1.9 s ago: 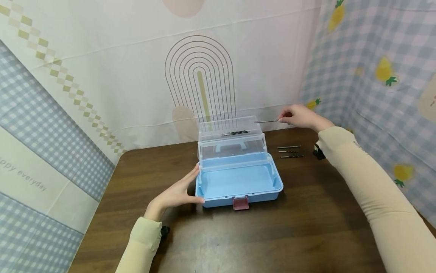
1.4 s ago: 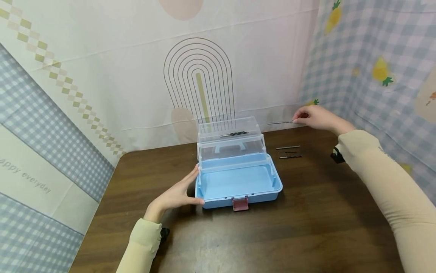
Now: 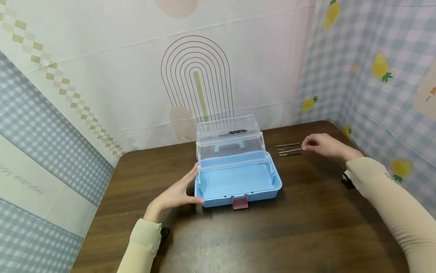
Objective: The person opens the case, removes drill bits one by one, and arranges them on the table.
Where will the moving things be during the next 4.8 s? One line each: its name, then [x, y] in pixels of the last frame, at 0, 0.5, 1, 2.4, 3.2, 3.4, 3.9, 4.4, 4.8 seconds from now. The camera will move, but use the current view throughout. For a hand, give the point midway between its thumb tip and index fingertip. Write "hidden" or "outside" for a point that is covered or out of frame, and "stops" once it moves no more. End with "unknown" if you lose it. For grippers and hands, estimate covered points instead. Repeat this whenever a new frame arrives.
thin silver drill bit: [291, 150] [292, 157] [293, 160] stops
right hand: [304, 148] [305, 155] [305, 159] [300, 150] [271, 122] [266, 117] [251, 109] [243, 117] [241, 125]

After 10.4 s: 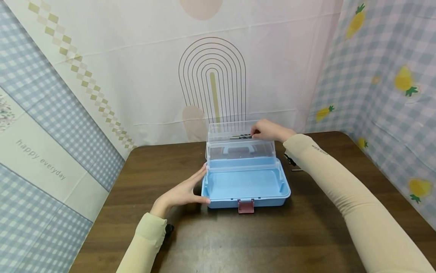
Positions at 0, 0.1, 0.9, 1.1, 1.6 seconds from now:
thick black drill bit: [243, 137] [243, 137] [249, 125] [254, 121] [270, 116]
right hand: [253, 138] [253, 137] [261, 124] [267, 119] [282, 114]

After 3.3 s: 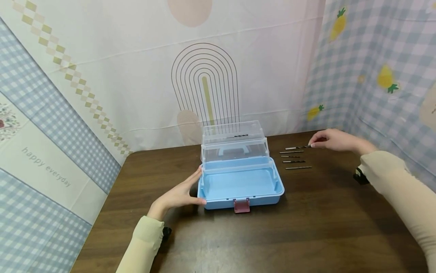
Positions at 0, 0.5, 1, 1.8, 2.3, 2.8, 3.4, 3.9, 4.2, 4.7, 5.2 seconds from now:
thick black drill bit: [298, 148] [299, 160] [300, 169] [301, 175] stops
right hand: [310, 145] [311, 158] [310, 167] [310, 172] [310, 172] [312, 172] [312, 172] [314, 172] [313, 172] [316, 167] [319, 155]

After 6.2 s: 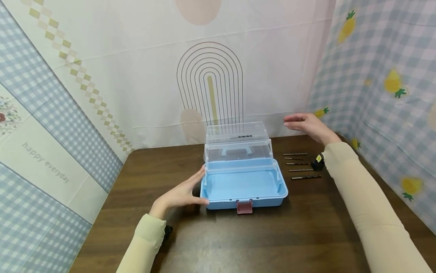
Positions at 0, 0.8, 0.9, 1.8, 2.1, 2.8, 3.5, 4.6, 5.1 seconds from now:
small dark drill bit: [241, 136] [241, 136] [241, 136] [241, 136] [241, 136] [242, 140] [242, 142] [242, 127] [244, 123]
right hand: [286, 122] [261, 114] [259, 116] [250, 133] [251, 136] [253, 139] [252, 140] [253, 126] [256, 121]

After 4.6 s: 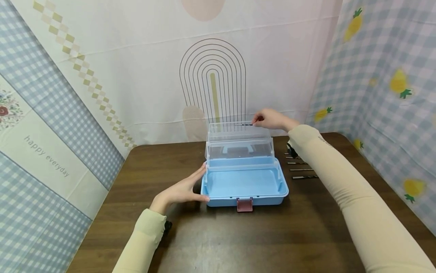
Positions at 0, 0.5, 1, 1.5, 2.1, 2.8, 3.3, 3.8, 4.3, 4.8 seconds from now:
small dark drill bit: [244, 125] [246, 122] [259, 117] [280, 112] [287, 117] [288, 126] [288, 133] [287, 141] [288, 145] [289, 148]
right hand: [255, 125] [258, 120] [271, 116] [291, 112] [297, 116] [298, 125] [297, 132] [296, 139] [297, 143] [298, 145]

